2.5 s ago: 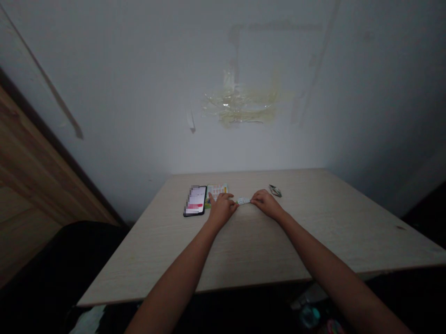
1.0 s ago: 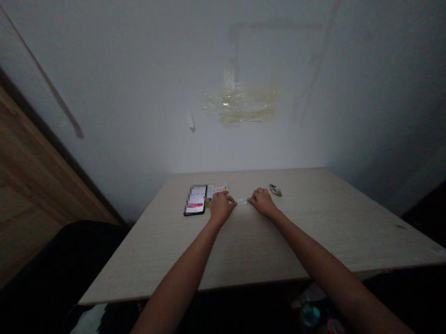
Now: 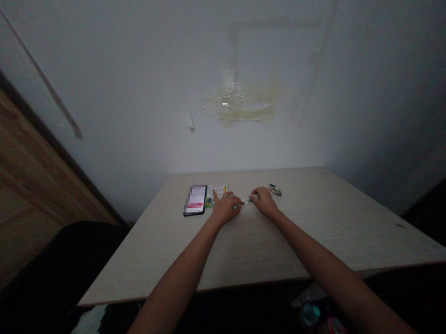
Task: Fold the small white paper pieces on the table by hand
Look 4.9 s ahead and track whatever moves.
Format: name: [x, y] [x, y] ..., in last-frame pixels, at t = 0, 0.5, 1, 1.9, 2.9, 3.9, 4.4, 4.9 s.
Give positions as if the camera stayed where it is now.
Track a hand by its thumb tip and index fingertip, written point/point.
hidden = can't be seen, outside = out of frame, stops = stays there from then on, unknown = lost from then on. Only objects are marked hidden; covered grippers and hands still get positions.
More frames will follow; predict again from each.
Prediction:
right hand: [251, 196]/[252, 195] [248, 202]/[246, 200] [249, 200]/[247, 199] [247, 205]/[245, 203] [248, 202]/[245, 200] [249, 197]/[247, 194] [247, 200]/[247, 200] [247, 203]/[247, 200]

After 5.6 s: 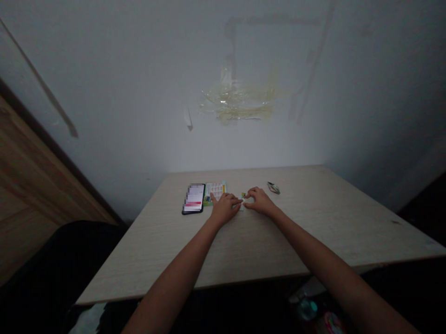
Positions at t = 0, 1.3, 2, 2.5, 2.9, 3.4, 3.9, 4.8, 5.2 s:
right hand: [245, 205]/[246, 198] [247, 203]/[245, 198] [248, 200]/[246, 198] [243, 202]/[246, 199] [245, 200]/[247, 195] [250, 197]/[247, 193] [252, 196]/[247, 192] [248, 200]/[246, 198] [247, 201]/[245, 198]

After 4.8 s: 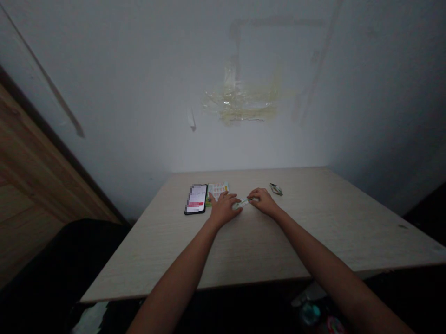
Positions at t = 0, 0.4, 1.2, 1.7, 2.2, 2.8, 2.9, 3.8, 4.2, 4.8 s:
left hand: [242, 209]/[241, 203] [242, 207]/[242, 202] [244, 203]/[242, 199] [243, 201]/[242, 197] [241, 200]/[241, 197] [241, 198]/[241, 195] [240, 199]/[241, 196] [237, 204]/[238, 201] [236, 206]/[238, 203] [242, 205]/[238, 205]

